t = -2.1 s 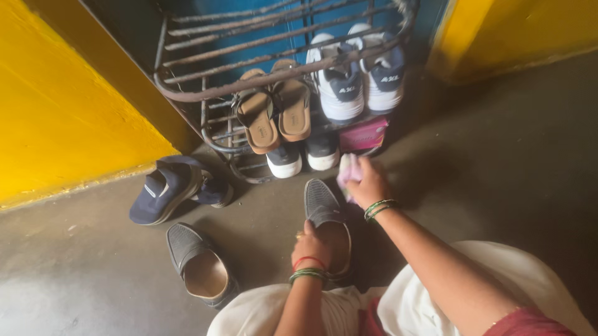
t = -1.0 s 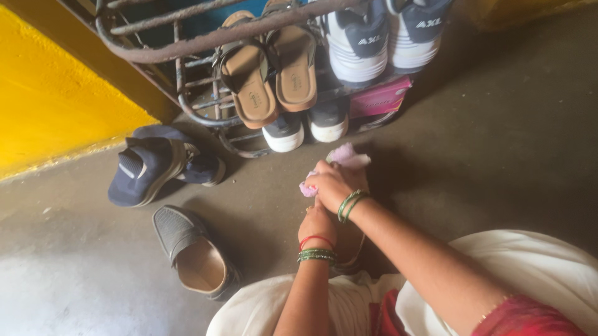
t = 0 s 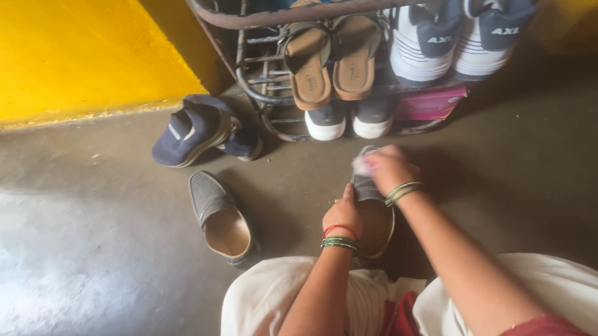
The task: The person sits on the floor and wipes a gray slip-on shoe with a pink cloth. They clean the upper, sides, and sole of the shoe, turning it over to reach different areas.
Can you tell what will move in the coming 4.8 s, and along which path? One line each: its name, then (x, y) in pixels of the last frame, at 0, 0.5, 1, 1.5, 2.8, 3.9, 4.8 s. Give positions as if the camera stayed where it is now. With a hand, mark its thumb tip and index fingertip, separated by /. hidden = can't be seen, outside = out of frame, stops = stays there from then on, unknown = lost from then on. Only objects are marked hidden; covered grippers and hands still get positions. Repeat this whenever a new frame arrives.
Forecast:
gray slip-on shoe: (373, 205) (374, 205) (373, 211) (363, 192) (353, 203) (360, 197) (361, 200)
pink cloth: (365, 164) (372, 153) (342, 172) (300, 187) (312, 178) (326, 187) (337, 191)
left hand: (346, 211)/(346, 183) (347, 208)/(350, 184) (342, 184)/(333, 167) (325, 171)/(299, 161) (306, 185)/(291, 179) (336, 201)/(342, 186) (347, 200)/(352, 192)
right hand: (371, 163)/(374, 160) (376, 166)/(369, 157) (363, 198)/(361, 155) (388, 183)/(369, 169) (376, 202)/(371, 192) (367, 226)/(377, 214) (358, 226)/(361, 183)

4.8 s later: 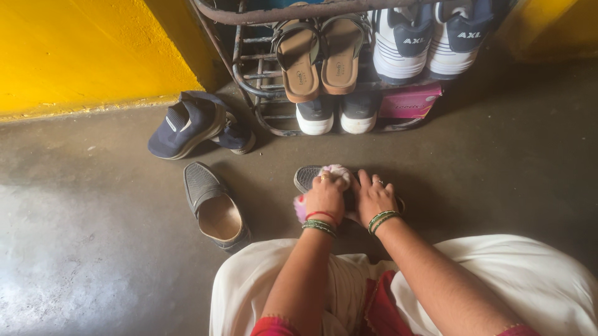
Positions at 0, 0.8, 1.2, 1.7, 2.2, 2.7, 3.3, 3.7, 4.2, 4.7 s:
gray slip-on shoe: (349, 189) (339, 187) (339, 188) (340, 183) (342, 185) (341, 182) (339, 183) (343, 183) stops
pink cloth: (327, 181) (298, 170) (294, 168) (302, 165) (315, 162) (292, 181) (303, 169) (317, 185) (323, 156) (325, 163)
left hand: (337, 190)/(341, 183) (307, 175)/(310, 166) (304, 173)/(303, 171) (304, 175)/(303, 170) (322, 159)/(315, 164) (304, 173)/(309, 160) (309, 170)/(313, 143) (318, 168)/(312, 167) (325, 169)/(323, 146) (353, 176)/(357, 175)
right hand: (347, 213)/(350, 174) (346, 210)/(351, 169) (346, 212)/(351, 169) (343, 208)/(352, 166) (342, 209)/(353, 165) (344, 208)/(353, 165) (342, 207)/(352, 164) (345, 210)/(355, 167) (337, 205)/(357, 163) (344, 200)/(361, 162)

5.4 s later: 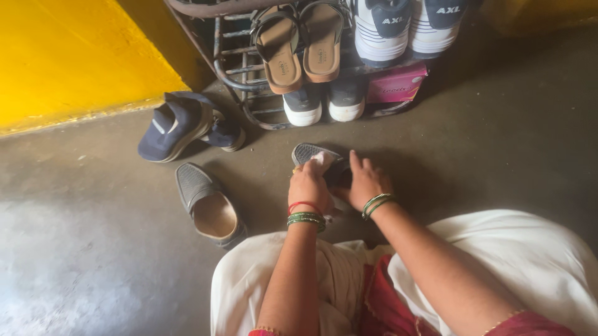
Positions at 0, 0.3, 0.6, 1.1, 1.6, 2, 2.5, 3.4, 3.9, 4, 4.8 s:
gray slip-on shoe: (338, 173) (337, 178) (332, 181) (328, 178) (325, 172) (335, 174) (336, 173) (343, 182) (334, 163) (333, 158) (333, 172)
pink cloth: (320, 164) (303, 173) (318, 178) (304, 170) (326, 180) (325, 154) (332, 184) (283, 184) (311, 163) (312, 175) (302, 149)
left hand: (315, 172)/(316, 160) (303, 188)/(301, 171) (322, 190)/(316, 166) (307, 176)/(304, 166) (331, 191)/(339, 169) (322, 159)/(325, 151) (328, 191)/(337, 179) (306, 187)/(312, 173) (313, 179)/(313, 155) (332, 178)/(340, 157) (296, 162)/(301, 160)
right hand: (337, 193)/(356, 153) (375, 183)/(369, 177) (355, 199)/(360, 191) (326, 209)/(330, 210) (344, 191)/(342, 180) (339, 190)/(349, 179) (343, 190)/(355, 179) (362, 187)/(359, 157) (343, 197)/(349, 157) (349, 175)/(347, 159) (352, 197)/(344, 169)

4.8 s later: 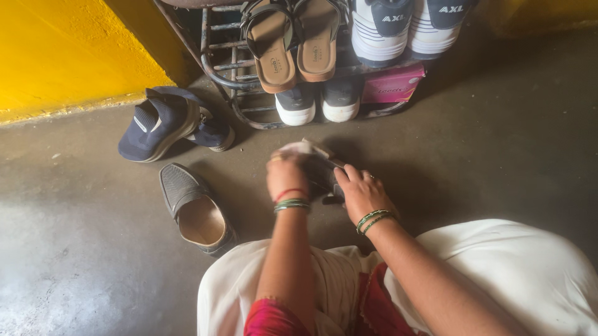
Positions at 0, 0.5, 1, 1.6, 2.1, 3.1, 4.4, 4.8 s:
gray slip-on shoe: (329, 176) (334, 181) (337, 181) (333, 182) (340, 183) (342, 172) (393, 181) (369, 163)
pink cloth: (297, 152) (309, 157) (303, 167) (300, 164) (300, 172) (326, 154) (347, 161) (343, 202)
left hand: (291, 165)/(296, 163) (311, 169)/(312, 161) (327, 173)/(330, 150) (318, 168)/(312, 149) (323, 175)/(323, 159) (327, 175)/(325, 142) (405, 141)/(390, 122) (326, 157)/(322, 152)
right hand: (349, 202)/(341, 173) (336, 204)/(337, 163) (342, 191)/(334, 162) (336, 209)/(335, 164) (338, 201)/(337, 161) (362, 169)/(361, 155) (375, 178)/(395, 128) (369, 176)/(387, 133)

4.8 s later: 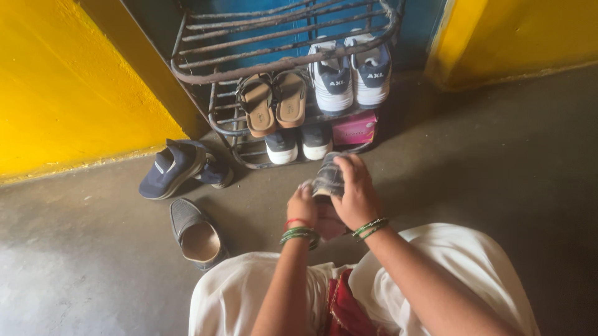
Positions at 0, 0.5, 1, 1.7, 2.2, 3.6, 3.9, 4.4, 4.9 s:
gray slip-on shoe: (330, 180) (343, 188) (347, 197) (353, 199) (349, 187) (326, 209) (318, 209) (323, 208) (323, 210)
pink cloth: (322, 219) (329, 167) (319, 173) (337, 160) (294, 175) (297, 203) (276, 186) (297, 205) (298, 200)
left hand: (306, 182)/(305, 180) (329, 176)/(333, 164) (350, 165)/(338, 149) (351, 170)/(340, 153) (306, 182)/(304, 172) (332, 217)/(335, 193) (281, 202)/(287, 191) (322, 212)/(326, 197) (310, 215)/(313, 194)
right hand: (333, 191)/(339, 157) (340, 186)/(344, 155) (337, 176)/(344, 151) (343, 173)/(358, 149) (368, 176)/(378, 147) (344, 214)/(343, 197) (341, 217)/(338, 187) (333, 217)/(329, 193) (334, 216)/(326, 195)

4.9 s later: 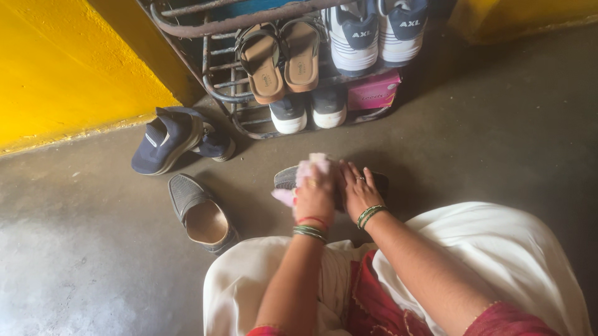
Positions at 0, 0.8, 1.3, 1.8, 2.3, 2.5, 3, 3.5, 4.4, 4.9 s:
gray slip-on shoe: (335, 185) (331, 179) (331, 180) (325, 183) (321, 181) (330, 182) (313, 174) (328, 161) (317, 155) (321, 154)
pink cloth: (306, 175) (312, 166) (301, 168) (277, 165) (261, 177) (296, 163) (259, 163) (297, 119) (274, 145) (289, 140)
left hand: (320, 192)/(323, 167) (325, 180)/(326, 167) (322, 183)/(321, 165) (299, 181)/(299, 161) (273, 172)/(267, 165) (317, 177)/(321, 158) (270, 166)/(256, 155) (314, 146)/(310, 122) (303, 155)/(296, 136) (313, 157)/(306, 141)
right hand: (347, 192)/(337, 168) (346, 192)/(339, 167) (339, 191)/(333, 168) (345, 191)/(335, 168) (341, 192)/(334, 169) (339, 188)/(333, 166) (339, 185)/(329, 153) (341, 177)/(344, 133) (325, 158)/(309, 125) (329, 136)/(314, 105)

